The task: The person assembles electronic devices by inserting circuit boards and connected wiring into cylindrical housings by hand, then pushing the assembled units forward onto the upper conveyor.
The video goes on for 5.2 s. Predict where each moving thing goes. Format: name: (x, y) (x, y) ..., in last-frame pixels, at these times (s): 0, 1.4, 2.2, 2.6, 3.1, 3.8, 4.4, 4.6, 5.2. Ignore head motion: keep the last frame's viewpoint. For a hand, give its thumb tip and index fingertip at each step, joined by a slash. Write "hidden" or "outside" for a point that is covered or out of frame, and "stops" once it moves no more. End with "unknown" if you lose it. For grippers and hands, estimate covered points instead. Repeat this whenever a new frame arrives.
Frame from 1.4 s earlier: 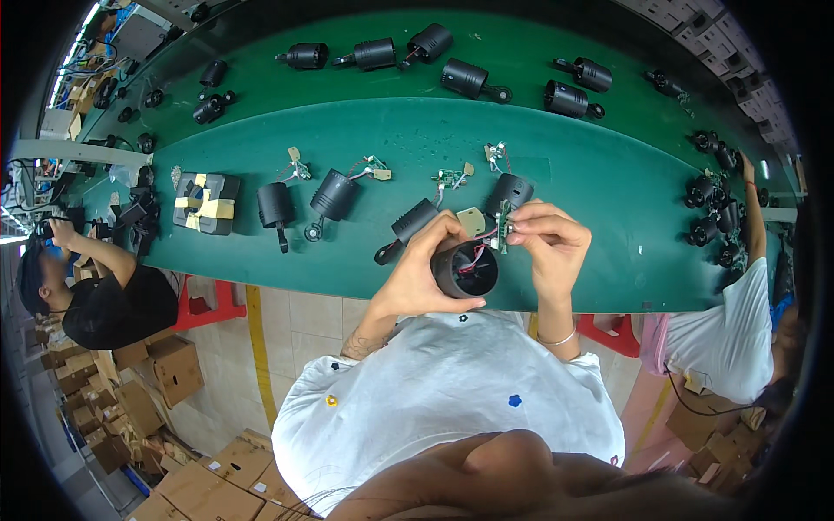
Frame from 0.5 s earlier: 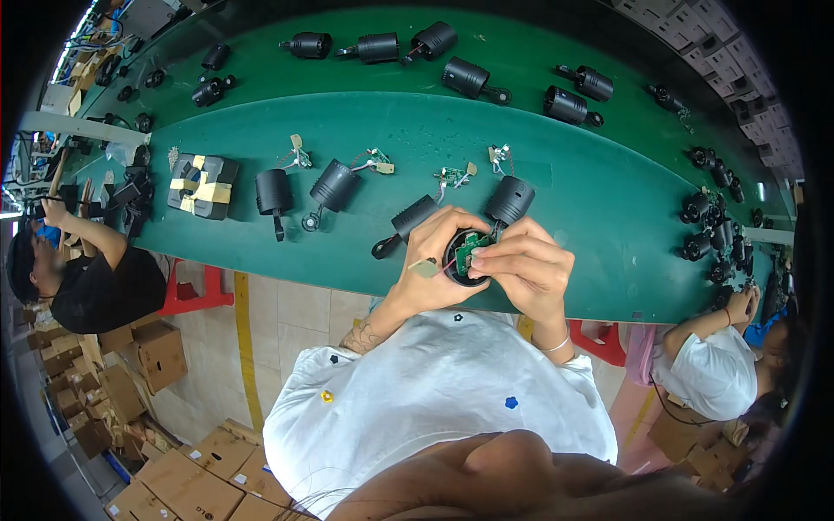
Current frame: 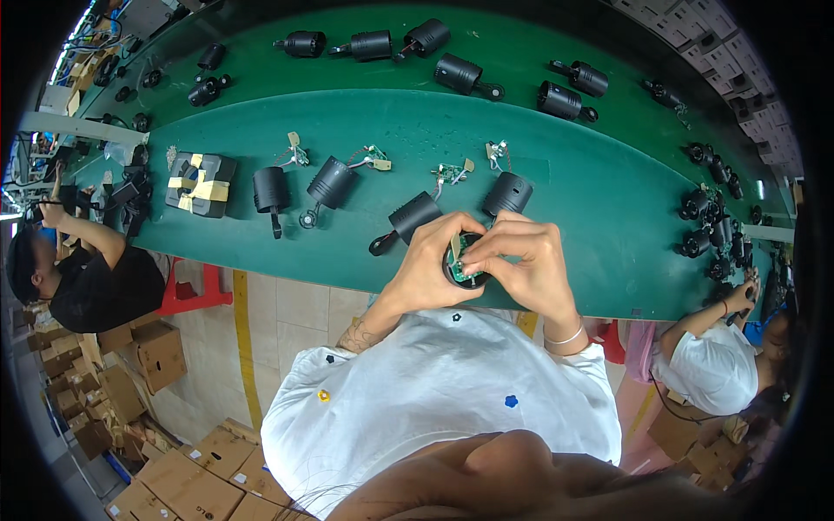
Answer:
black cylindrical housing: (465, 260) (474, 259) (453, 244) (458, 254) (458, 253) (460, 253) (454, 251) stops
green circuit board with wires: (463, 263) (472, 259) (453, 243) (460, 251) (459, 249) (461, 248) (452, 246) stops
left hand: (477, 279)/(480, 239) (483, 275)/(462, 173) (482, 258)/(462, 212) (480, 256)/(464, 227) (477, 249)/(465, 228) (475, 242)/(468, 224) (471, 246)/(457, 219) (473, 250)/(458, 221) (467, 251)/(452, 224)
right hand: (477, 268)/(470, 265) (475, 263)/(476, 230) (466, 253)/(473, 239) (454, 264)/(457, 253) (451, 261)/(459, 259) (444, 267)/(457, 205) (452, 269)/(457, 200) (451, 269)/(448, 205) (445, 266)/(443, 215)

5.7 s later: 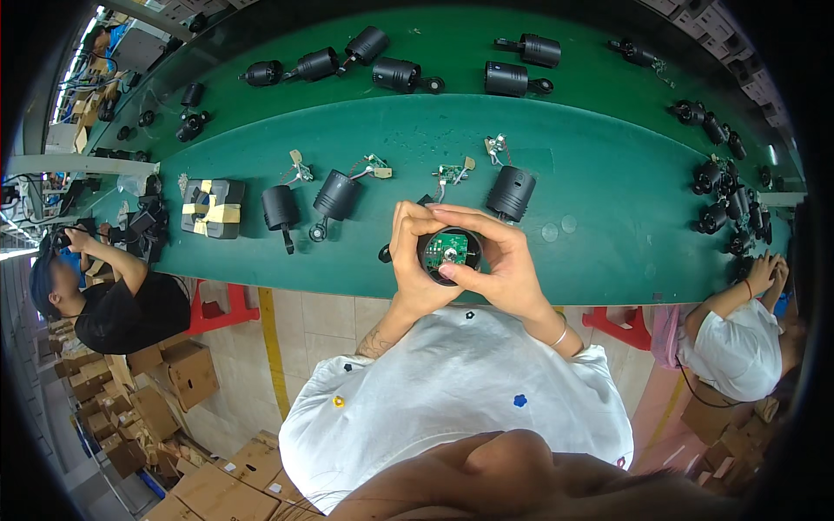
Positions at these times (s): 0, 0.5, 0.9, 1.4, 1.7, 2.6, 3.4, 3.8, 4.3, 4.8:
black cylindrical housing: (451, 254) (455, 253) (462, 276) (448, 316) (451, 323) (464, 331) (458, 343) (456, 345) (451, 341) (450, 326)
green circuit board with wires: (448, 251) (454, 249) (463, 277) (465, 315) (470, 326) (505, 300) (493, 304) (481, 305) (474, 310) (461, 320)
left hand: (470, 252)/(443, 230) (473, 249)/(452, 224) (478, 282)/(464, 251) (462, 338)/(460, 298) (465, 350)/(465, 311) (474, 358)/(474, 306) (470, 371)/(478, 327) (469, 367)/(474, 332) (467, 367)/(459, 324) (468, 341)/(461, 305)
right hand: (443, 274)/(433, 220) (460, 262)/(461, 250) (468, 276)/(467, 274) (464, 314)/(470, 310) (473, 326)/(481, 327) (514, 296)/(520, 297) (499, 297)/(505, 298) (487, 298)/(493, 300) (479, 308)/(487, 310) (461, 325)/(470, 327)

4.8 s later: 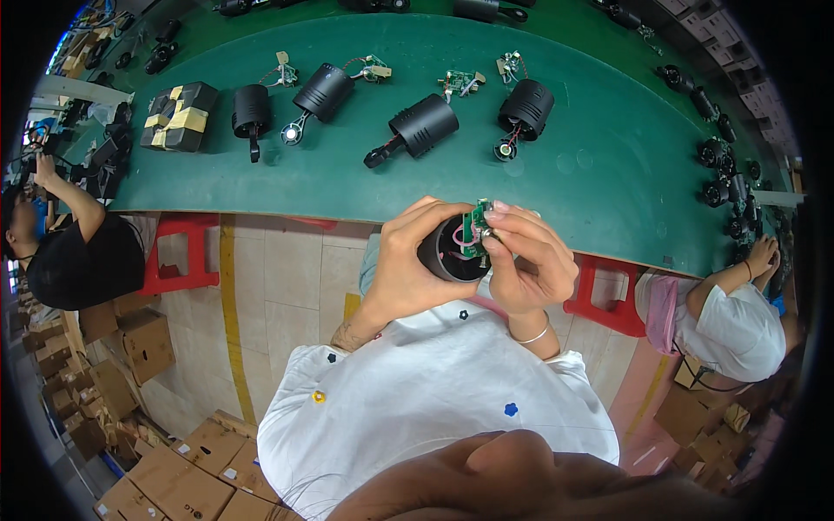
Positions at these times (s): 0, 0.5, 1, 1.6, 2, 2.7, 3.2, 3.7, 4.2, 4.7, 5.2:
black cylindrical housing: (453, 249) (453, 248) (463, 258) (448, 240) (448, 239) (438, 231) (455, 247) (455, 269) (457, 261) (459, 252) (457, 248)
green circuit board with wires: (477, 228) (469, 230) (519, 215) (495, 228) (495, 227) (487, 227) (511, 227) (500, 221) (494, 213) (495, 218) (465, 245)
left hand: (474, 275)/(471, 218) (476, 268)/(472, 212) (475, 291)/(485, 235) (469, 267)/(467, 210) (470, 263)/(464, 207) (463, 261)/(455, 201) (472, 275)/(473, 212) (473, 302)/(487, 252) (467, 291)/(483, 237) (485, 278)/(468, 217) (482, 270)/(481, 217)
right hand: (475, 237)/(491, 236) (465, 244)/(478, 238) (521, 211)/(533, 209) (502, 227)/(513, 219) (499, 220)/(503, 206) (502, 232)/(499, 212) (519, 221)/(530, 231) (507, 209)/(511, 215) (497, 214)/(492, 197) (506, 226)/(521, 206) (476, 264)/(486, 248)

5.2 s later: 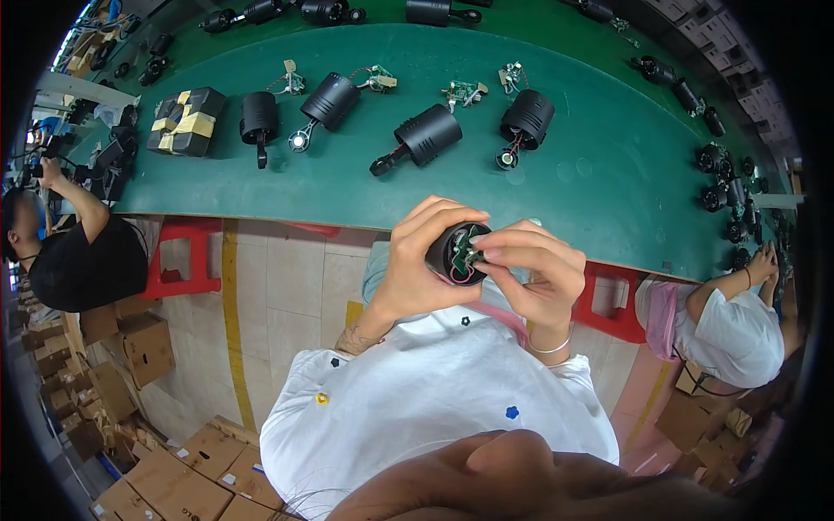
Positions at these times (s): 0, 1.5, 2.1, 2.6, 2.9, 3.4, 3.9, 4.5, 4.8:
green circuit board with wires: (468, 250) (465, 238) (493, 249) (483, 261) (470, 264) (456, 272) (487, 291) (461, 268) (455, 262)
left hand: (484, 275)/(483, 224) (450, 241)/(474, 222) (460, 275)/(465, 222) (501, 269)/(474, 231) (493, 263)/(476, 232) (487, 267)/(467, 233) stops
right hand: (479, 269)/(488, 253) (463, 260)/(471, 241) (491, 267)/(497, 259) (483, 279)/(483, 271) (479, 279)/(472, 273) (469, 288)/(458, 279) (477, 301)/(474, 300) (469, 285)/(461, 279) (473, 282)/(457, 269)

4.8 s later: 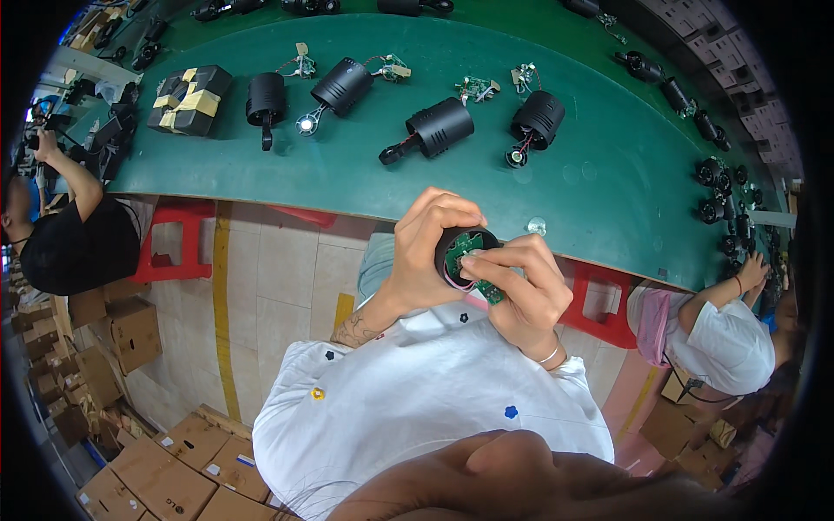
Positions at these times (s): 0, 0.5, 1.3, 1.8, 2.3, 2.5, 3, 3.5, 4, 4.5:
black cylindrical housing: (467, 257) (463, 252) (468, 257) (468, 257) (467, 249) (465, 249) (470, 259) (470, 254) (465, 243) (466, 236)
green circuit board with wires: (464, 255) (470, 255) (482, 259) (467, 254) (466, 245) (465, 245) (468, 256) (470, 251) (465, 243) (463, 232)
left hand: (497, 260)/(480, 224) (487, 256)/(477, 219) (493, 257)/(482, 225) (484, 253)/(480, 228) (480, 255)/(478, 221) (481, 261)/(477, 223) (483, 270)/(483, 234) (490, 268)/(483, 208) (487, 250)/(463, 177) (488, 254)/(464, 170)
right hand: (480, 276)/(467, 262) (483, 279)/(472, 260) (492, 277)/(484, 268) (485, 280)/(468, 261) (491, 266)/(472, 248) (494, 262)/(474, 246) (489, 268)/(478, 256) (491, 255)/(490, 228) (460, 267)/(457, 213) (489, 245)/(493, 201)

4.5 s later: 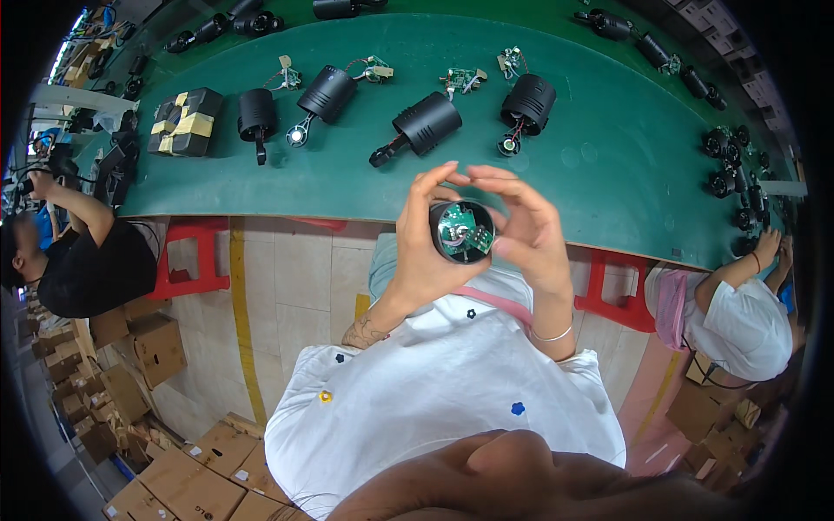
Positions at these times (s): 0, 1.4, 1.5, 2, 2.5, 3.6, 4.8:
left hand: (487, 248)/(451, 165) (485, 243)/(462, 208) (486, 244)/(463, 211) (483, 238)/(467, 209) (474, 226)/(457, 207) (478, 234)/(454, 201) (449, 197)/(425, 185)
right hand: (482, 240)/(482, 195) (465, 248)/(469, 238) (463, 252)/(467, 245) (465, 255)/(467, 244) (459, 246)/(463, 219) (457, 254)/(472, 169) outside

